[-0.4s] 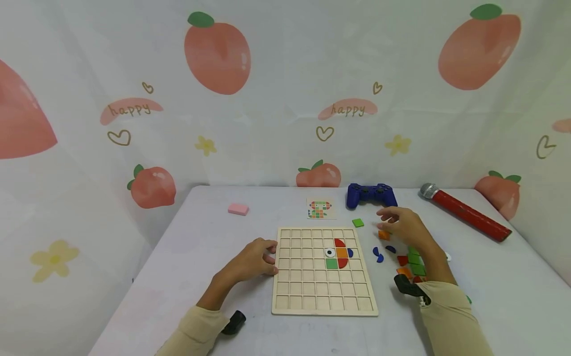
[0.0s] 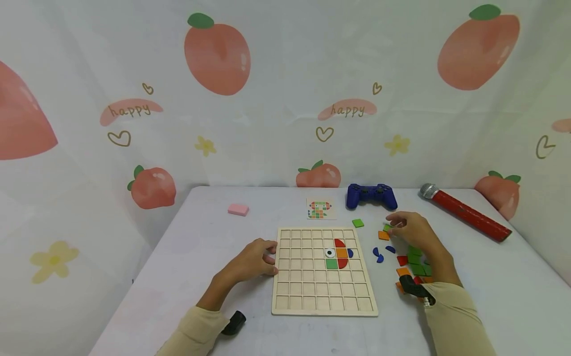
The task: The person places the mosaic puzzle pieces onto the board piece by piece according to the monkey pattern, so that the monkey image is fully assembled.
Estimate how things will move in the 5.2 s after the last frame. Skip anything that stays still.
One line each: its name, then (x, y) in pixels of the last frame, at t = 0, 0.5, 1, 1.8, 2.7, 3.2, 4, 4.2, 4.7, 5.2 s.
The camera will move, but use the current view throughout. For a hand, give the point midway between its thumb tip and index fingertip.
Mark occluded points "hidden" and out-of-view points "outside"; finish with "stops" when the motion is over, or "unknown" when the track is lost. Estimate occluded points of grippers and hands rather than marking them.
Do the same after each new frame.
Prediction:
light green square tile: (388, 227) (389, 228) (380, 223) (345, 230) (328, 242) stops
right hand: (387, 227) (390, 231) (380, 226) (343, 232) (326, 244) (326, 243) (334, 232) (344, 228) (354, 225) (356, 227)

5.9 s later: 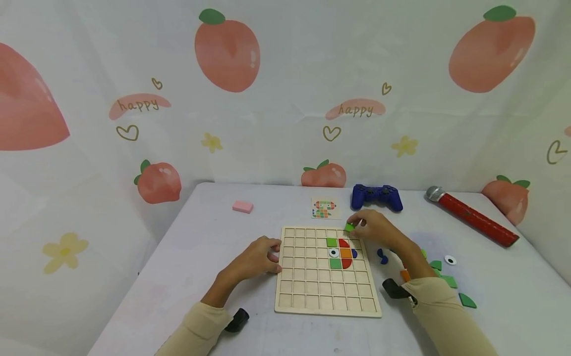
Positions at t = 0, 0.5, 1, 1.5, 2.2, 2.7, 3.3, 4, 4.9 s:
light green square tile: (350, 227) (330, 235) (320, 239) stops
right hand: (347, 230) (328, 236) (315, 241) (318, 245) (318, 245) (319, 246) (350, 243) (397, 243) (420, 253)

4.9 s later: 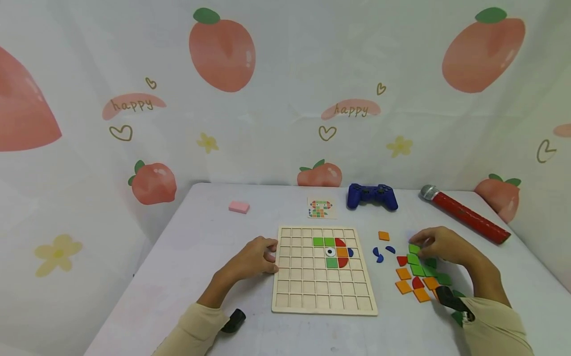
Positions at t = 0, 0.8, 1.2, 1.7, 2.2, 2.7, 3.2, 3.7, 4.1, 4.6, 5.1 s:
light green square tile: (414, 249) (407, 243) (383, 244) (351, 242) (325, 239) (311, 240) stops
right hand: (415, 251) (406, 248) (382, 247) (348, 245) (323, 242) (307, 243) (303, 242) (304, 244) (306, 243) (333, 242) (366, 251)

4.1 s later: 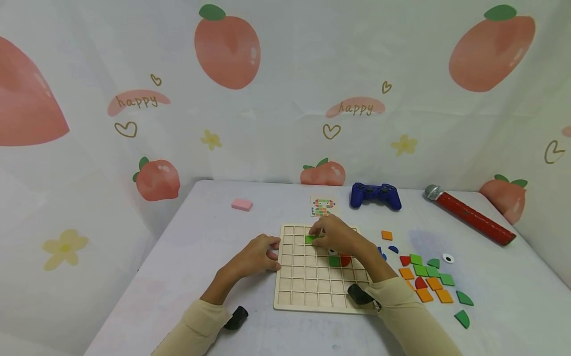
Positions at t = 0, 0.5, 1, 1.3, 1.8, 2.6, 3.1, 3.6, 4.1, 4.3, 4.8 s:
red quarter-circle tile: (405, 260) (405, 260) (405, 260) (405, 260) (405, 260) (402, 257) (401, 256) (400, 256) (375, 247) (362, 244) (336, 242)
right hand: (308, 241) (336, 241) (368, 250) (385, 256) (400, 260) (400, 260) (399, 261) (397, 260) (373, 251) (359, 247) (333, 243)

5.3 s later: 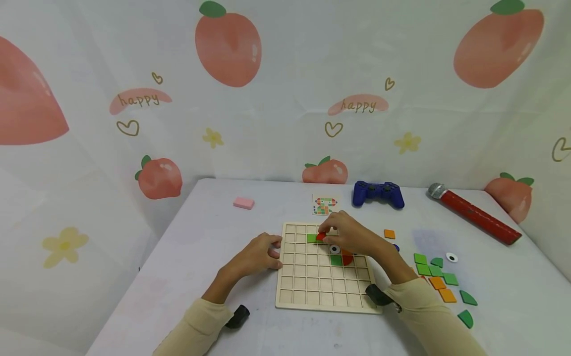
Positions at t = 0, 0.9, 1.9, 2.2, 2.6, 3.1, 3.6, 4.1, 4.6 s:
red quarter-circle tile: (321, 237) (302, 238) stops
right hand: (318, 239) (299, 241) (298, 241) (307, 238) (326, 233) (351, 227) (375, 232) (388, 236) (390, 237)

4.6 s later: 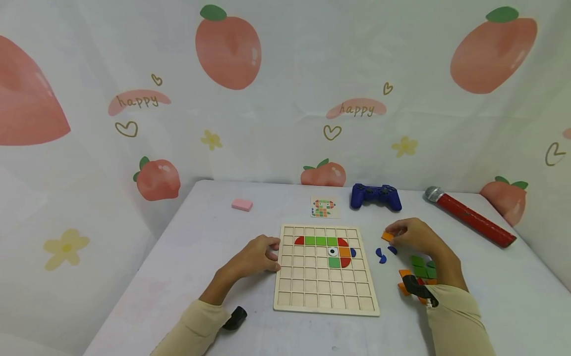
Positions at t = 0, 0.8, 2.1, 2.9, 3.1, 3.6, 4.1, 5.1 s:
orange square tile: (388, 236) (349, 234) (303, 248) stops
right hand: (388, 239) (347, 236) (300, 251) (296, 252) (297, 252) (323, 249) (354, 247) (373, 250)

